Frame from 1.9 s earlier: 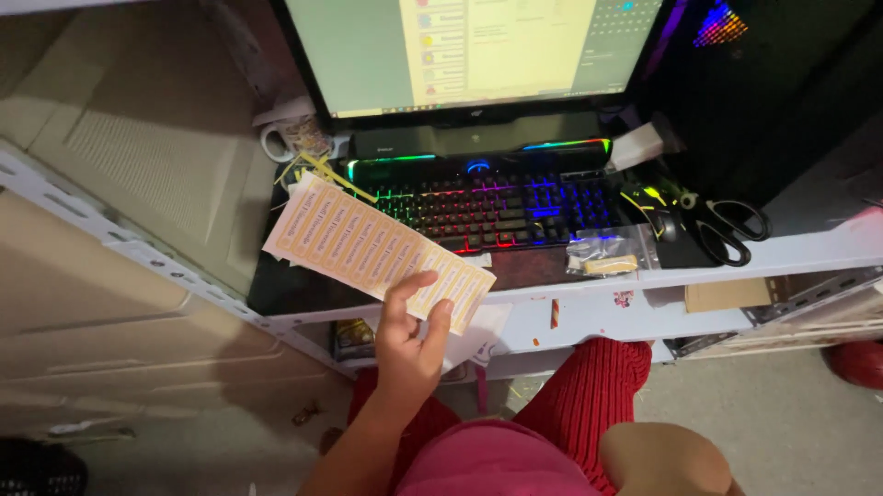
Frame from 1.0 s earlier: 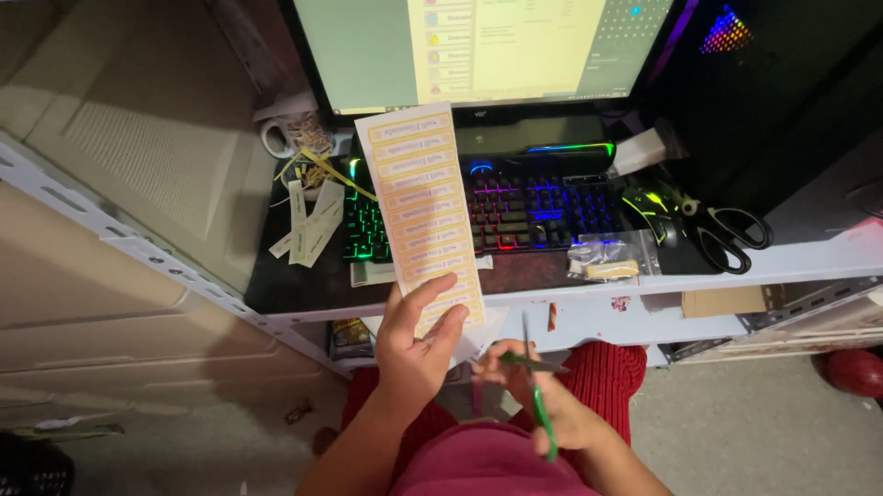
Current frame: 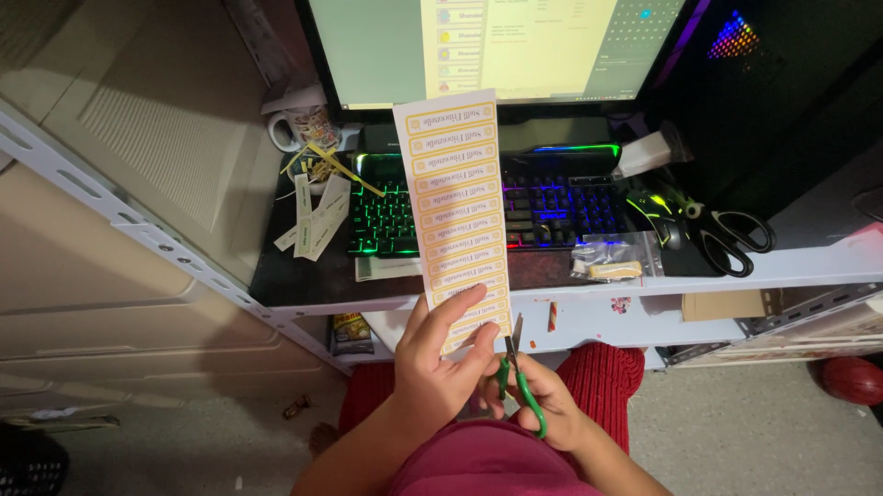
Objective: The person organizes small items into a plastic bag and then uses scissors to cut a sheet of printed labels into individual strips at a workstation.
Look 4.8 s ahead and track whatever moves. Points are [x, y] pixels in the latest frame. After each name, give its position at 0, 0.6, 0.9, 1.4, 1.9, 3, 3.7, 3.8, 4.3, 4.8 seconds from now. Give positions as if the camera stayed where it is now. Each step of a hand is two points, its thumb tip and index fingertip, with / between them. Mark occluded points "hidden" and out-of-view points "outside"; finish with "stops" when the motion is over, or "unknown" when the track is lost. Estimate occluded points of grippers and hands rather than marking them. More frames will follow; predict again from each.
sheet of yellow printed name labels: [458, 220] [457, 221] [457, 223] [455, 224] [453, 226] [451, 226] [452, 228] [451, 228] [448, 229] [449, 237]
right hand: [527, 417]/[483, 374] [526, 416]/[481, 377] [527, 418]/[482, 382] [522, 415]/[479, 379] [521, 415]/[480, 379] [514, 413]/[482, 381] stops

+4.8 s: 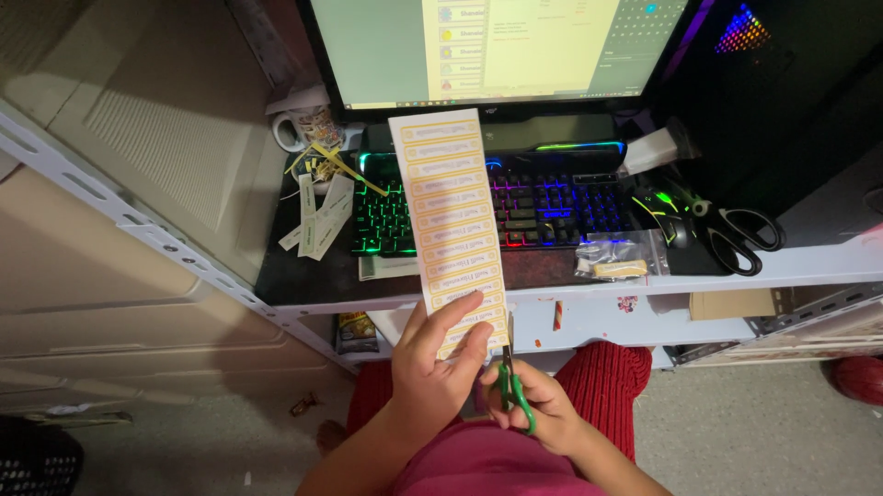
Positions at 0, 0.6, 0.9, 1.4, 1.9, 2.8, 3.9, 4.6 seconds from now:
sheet of yellow printed name labels: [451, 234] [466, 232] [466, 233] [466, 235] [466, 235] [462, 237] [472, 255] [471, 255]

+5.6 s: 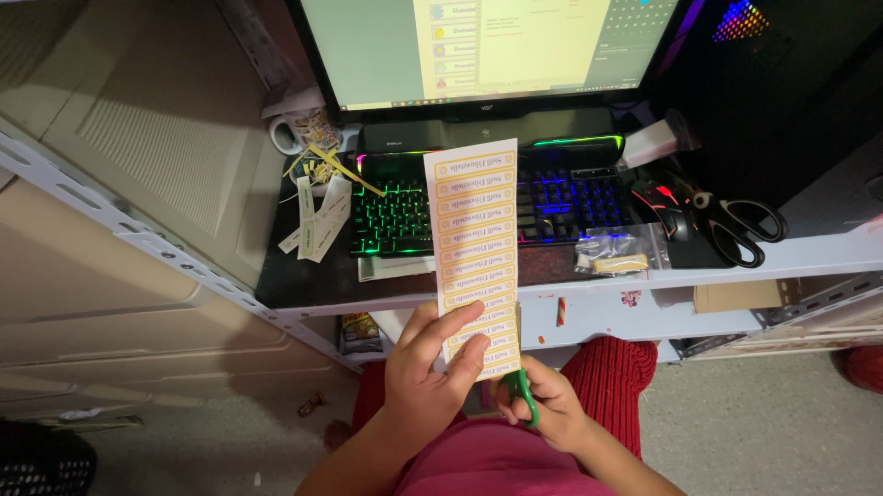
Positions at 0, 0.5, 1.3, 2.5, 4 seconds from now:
sheet of yellow printed name labels: [476, 260] [474, 261] [480, 287] stops

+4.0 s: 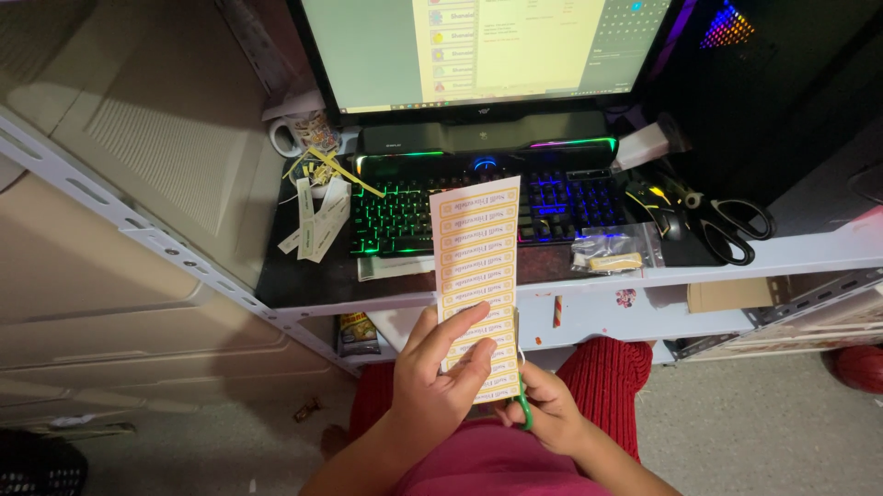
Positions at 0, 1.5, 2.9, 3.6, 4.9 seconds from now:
sheet of yellow printed name labels: [477, 289] [478, 309] [486, 311] [485, 311] [486, 327]
right hand: [513, 411]/[486, 369] [504, 410]/[486, 363] [504, 399]/[488, 353] [502, 396]/[485, 363] [504, 390]/[485, 358]

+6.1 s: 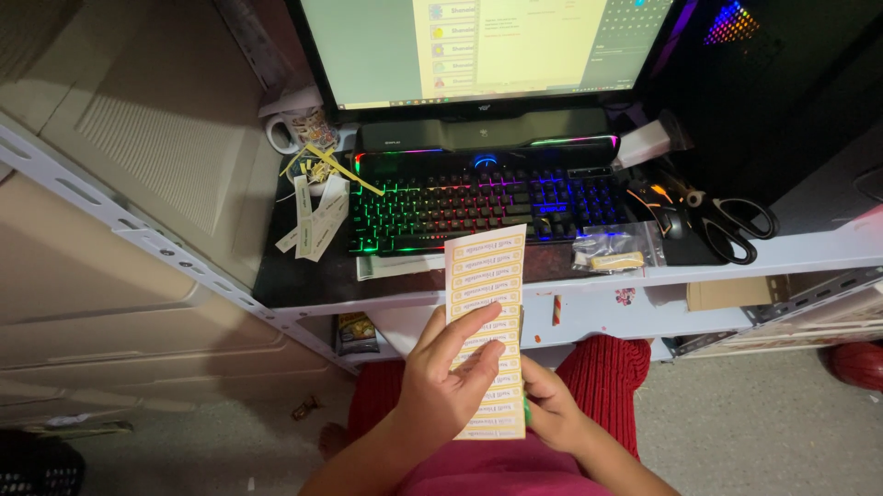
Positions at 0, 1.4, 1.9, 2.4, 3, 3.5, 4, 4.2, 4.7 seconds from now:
sheet of yellow printed name labels: [486, 331] [482, 342] [489, 354] [485, 352] [489, 361] [489, 361] [485, 358] [489, 366] [490, 365]
green-handled scissors: [526, 393] [522, 363] [528, 391] stops

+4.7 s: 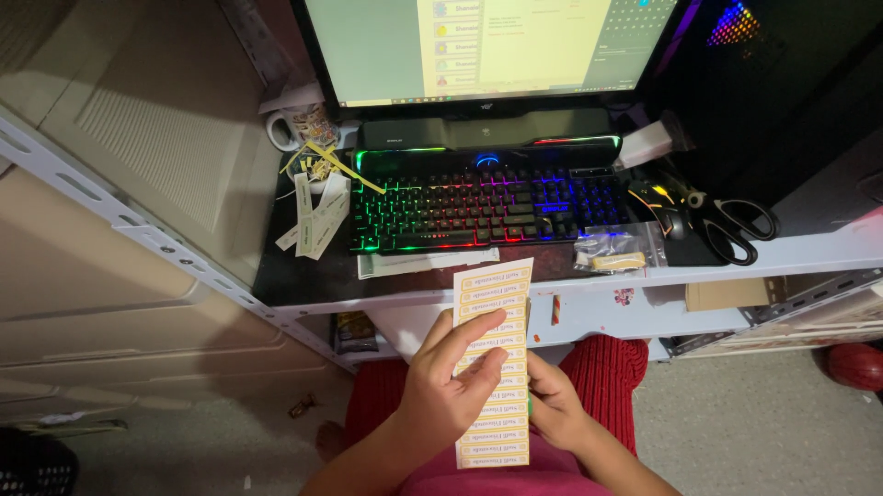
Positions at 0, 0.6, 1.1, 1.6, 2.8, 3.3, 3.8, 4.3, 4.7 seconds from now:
sheet of yellow printed name labels: [493, 364] [488, 367] [494, 377] [494, 378] [498, 387] [495, 385] [499, 388] [496, 387] [478, 349]
green-handled scissors: [530, 394] [527, 394] [533, 390] [533, 394] [536, 392] [534, 384] [538, 378] [535, 372] [544, 327]
left hand: [497, 351]/[499, 316] [494, 336]/[491, 297] [496, 338]/[496, 300] [497, 339]/[497, 304] [500, 348]/[503, 312] [499, 347]/[502, 311] [503, 352]/[506, 314] [501, 349]/[503, 312] [476, 320]/[470, 267]
right hand: [509, 388]/[491, 354] [511, 393]/[491, 366] [514, 397]/[491, 359] [513, 390]/[492, 356] [516, 387]/[495, 348] [513, 383]/[495, 350] [519, 381]/[500, 333] [516, 375]/[500, 334] [528, 362]/[519, 297]

